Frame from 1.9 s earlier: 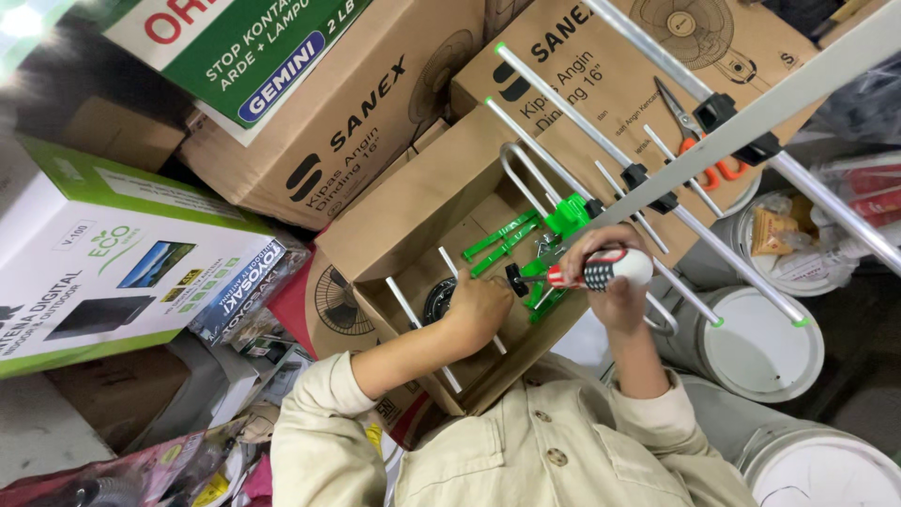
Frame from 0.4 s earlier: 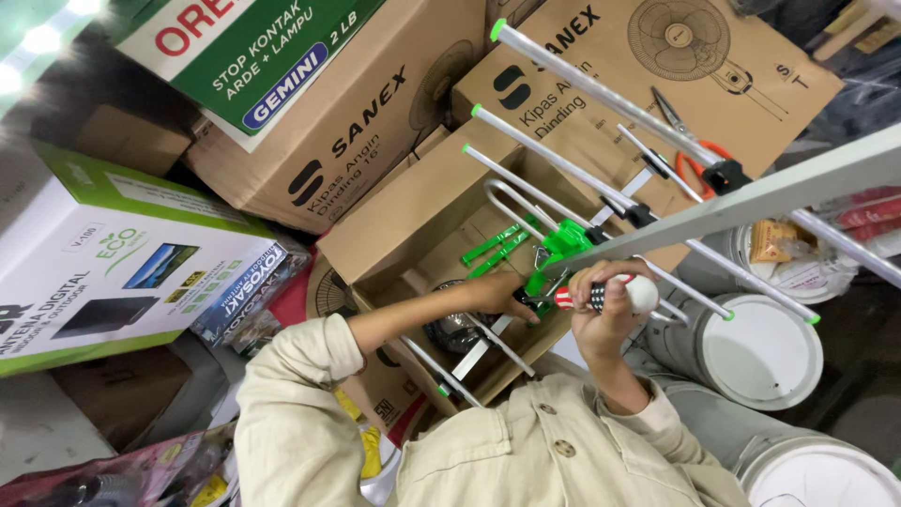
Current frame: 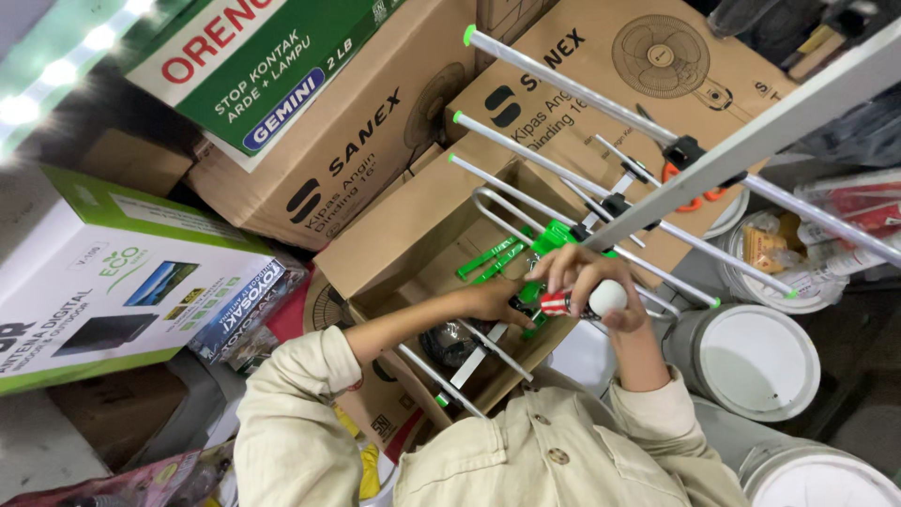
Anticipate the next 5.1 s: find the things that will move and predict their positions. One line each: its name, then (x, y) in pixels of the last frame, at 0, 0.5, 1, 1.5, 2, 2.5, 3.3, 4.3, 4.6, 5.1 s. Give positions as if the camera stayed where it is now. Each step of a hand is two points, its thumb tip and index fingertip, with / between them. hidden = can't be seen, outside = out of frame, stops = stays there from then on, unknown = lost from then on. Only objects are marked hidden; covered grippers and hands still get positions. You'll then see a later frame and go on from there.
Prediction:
aluminium TV antenna with green fittings: (560, 242) (547, 248) (550, 248) (550, 244) (552, 248) (561, 248) (575, 258) (588, 260) (569, 251) (580, 261)
stars-and-stripes handled screwdriver: (576, 301) (589, 294) (587, 288) (586, 283) (577, 286) (569, 295) (573, 287) (570, 290) (570, 293) (583, 282)
left hand: (531, 331)/(524, 298) (529, 329)/(529, 267) (527, 329)/(523, 318) (526, 328)/(525, 322) (525, 331)/(530, 320) (529, 333)/(527, 320) (533, 336)/(534, 319) (531, 335)/(529, 319) (527, 332)/(524, 318) (540, 327)/(541, 307)
right hand: (612, 319)/(573, 306) (635, 305)/(604, 308) (629, 290)/(597, 293) (627, 280)/(597, 275) (622, 284)/(589, 290) (596, 304)/(566, 293) (574, 283)/(567, 282) (582, 299)/(554, 285) (583, 311)/(562, 300) (579, 266)/(577, 261)

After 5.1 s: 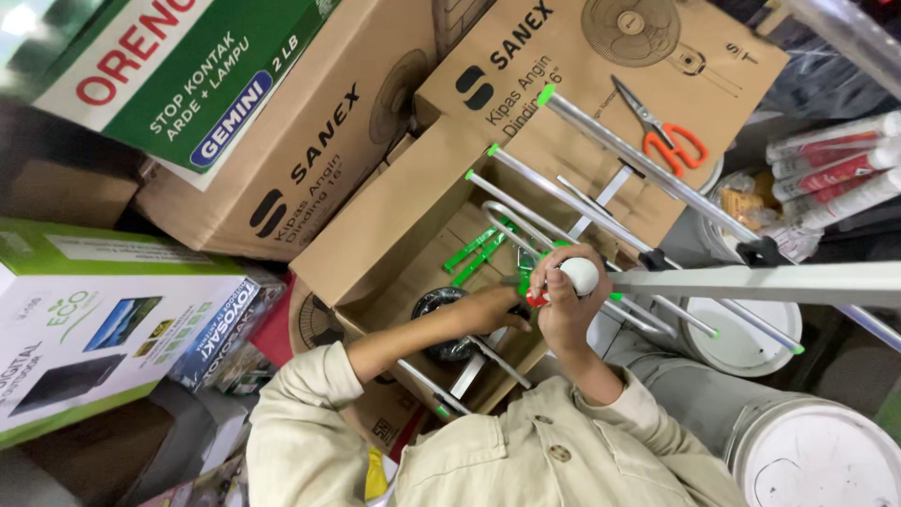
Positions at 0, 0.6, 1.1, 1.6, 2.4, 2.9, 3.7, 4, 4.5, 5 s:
aluminium TV antenna with green fittings: (560, 263) (555, 261) (532, 262) (538, 256) (546, 251) (547, 251) (540, 263) (544, 256) stops
stars-and-stripes handled screwdriver: (558, 286) (564, 301) (566, 299) (579, 295) (591, 291) (585, 292) (560, 303) (532, 298) (553, 296) (533, 322)
left hand: (528, 332)/(528, 313) (522, 338)/(523, 324) (518, 337)/(517, 321) (514, 333)/(519, 311) (501, 311)/(506, 307) (502, 311)/(504, 308) (508, 332)/(502, 310) (507, 330)/(503, 310) (508, 330)/(504, 308) (508, 320)/(513, 307)
right hand: (552, 271)/(551, 266) (595, 317)/(558, 307) (590, 299)/(575, 282) (618, 307)/(583, 278) (648, 302)/(600, 278) (629, 299)/(589, 282) (570, 309)/(560, 287) (567, 302)/(540, 276) (559, 306)/(563, 275) (535, 350)/(524, 323)

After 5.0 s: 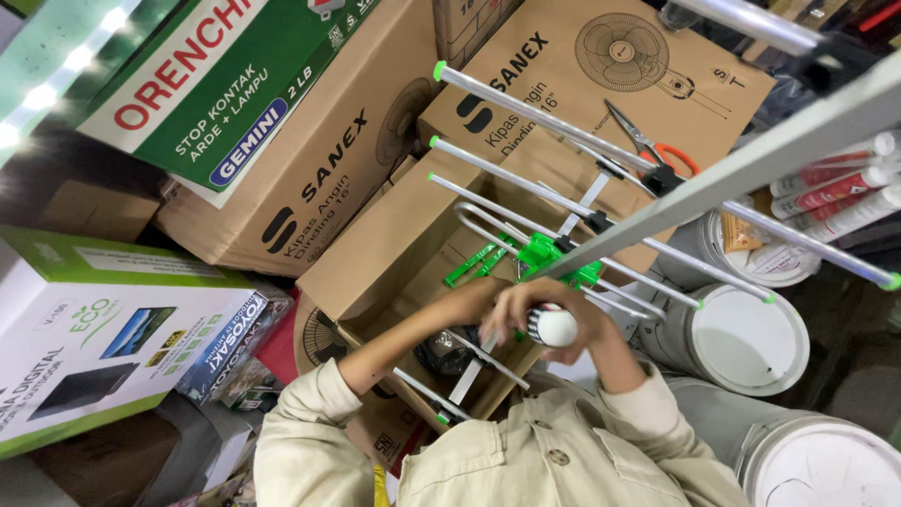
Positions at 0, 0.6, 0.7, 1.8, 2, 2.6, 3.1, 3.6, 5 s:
aluminium TV antenna with green fittings: (552, 258) (546, 256) (549, 251) (545, 252) (548, 255) (548, 259) (556, 256) (556, 251) (549, 195)
stars-and-stripes handled screwdriver: (536, 323) (564, 304) (559, 297) (559, 305) (557, 316) (563, 314) (614, 337) (532, 330) (510, 323)
left hand: (511, 317)/(516, 304) (508, 326)/(501, 302) (508, 325)/(502, 300) (509, 323)/(502, 304) (508, 325)/(506, 302) (509, 326)/(503, 307) (512, 324)/(508, 303) (507, 316)/(509, 304) (513, 287)/(522, 281)
right hand: (538, 351)/(527, 323) (539, 292)/(551, 289) (533, 292)/(542, 284) (577, 325)/(552, 289) (578, 346)/(541, 319) (556, 312)/(558, 302) (601, 355)/(622, 322) (538, 355)/(525, 324) (638, 249)/(651, 218)

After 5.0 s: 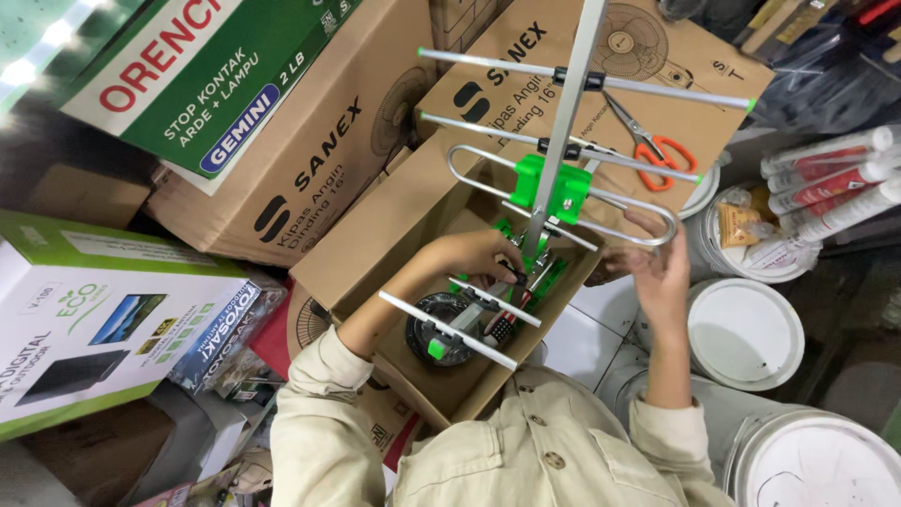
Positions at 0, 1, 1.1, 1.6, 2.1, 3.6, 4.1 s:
aluminium TV antenna with green fittings: (550, 189) (550, 224) (552, 218) (567, 206) (563, 193) (578, 176) (581, 177)
left hand: (512, 282)/(522, 276) (455, 267)/(462, 251) (445, 268)/(455, 254) (521, 378)/(515, 303) (487, 318)/(503, 292) (494, 296)/(510, 272) (491, 296)/(510, 272)
right hand: (639, 245)/(653, 213) (659, 267)/(634, 273) (660, 268)/(635, 274) (677, 255)/(651, 259) (648, 260)/(634, 252) (549, 277)/(520, 268) (528, 274)/(517, 255)

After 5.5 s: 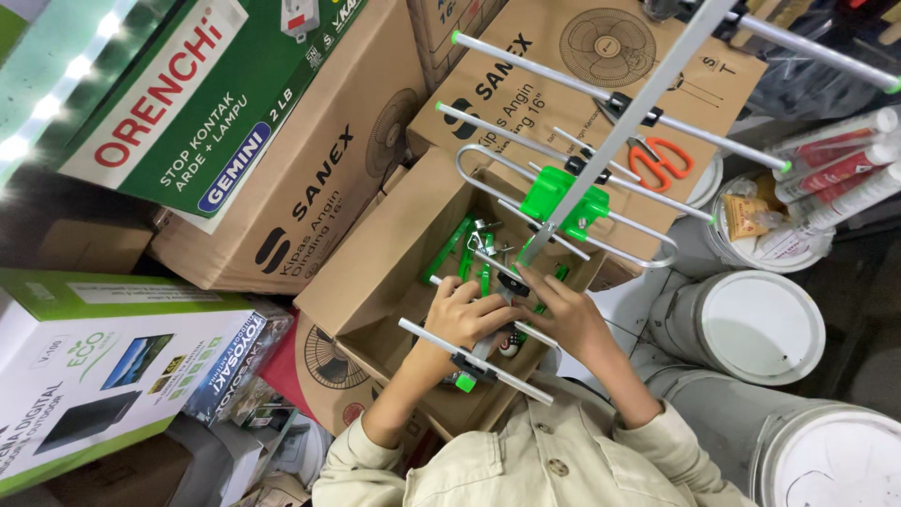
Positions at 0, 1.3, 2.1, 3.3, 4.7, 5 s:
aluminium TV antenna with green fittings: (565, 204) (561, 207) (559, 204) (568, 221) (565, 247) (560, 247)
short aluminium rod: (507, 272) (509, 280) (521, 283) (524, 292) (506, 300) (505, 303)
left hand: (504, 337)/(519, 313) (490, 307)/(484, 237) (497, 291)/(493, 272) (513, 308)/(494, 275) (532, 466)/(513, 354) (530, 460)/(509, 357)
right hand: (521, 312)/(521, 262) (513, 310)/(524, 276) (521, 314)/(544, 293) (520, 311)/(538, 293) (528, 325)/(529, 303) (527, 328)/(527, 308)

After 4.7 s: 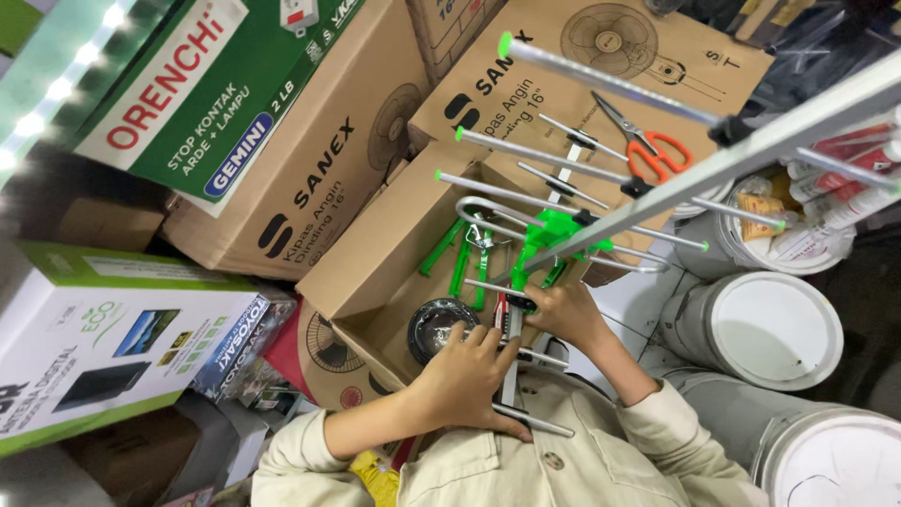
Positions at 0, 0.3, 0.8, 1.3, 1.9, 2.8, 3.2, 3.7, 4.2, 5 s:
aluminium TV antenna with green fittings: (563, 237) (559, 237) (543, 230) (544, 220) (552, 242) (552, 240) (546, 231) (540, 227) (540, 214) (543, 207)
left hand: (526, 446)/(510, 337) (524, 441)/(507, 342) (482, 385)/(485, 314) (495, 257)/(488, 257) (511, 273)/(504, 285) (521, 284)/(512, 239) (539, 276)/(546, 266) (548, 257)/(541, 263) (555, 252)/(550, 261) (554, 242)/(556, 255)
right hand: (528, 317)/(529, 294) (527, 320)/(527, 299) (511, 314)/(513, 291) (510, 303)/(513, 285) (516, 294)/(526, 315) (513, 294)/(501, 294) (514, 291)/(531, 307) (523, 290)/(521, 303) (532, 300)/(531, 285) (538, 324)/(541, 295)

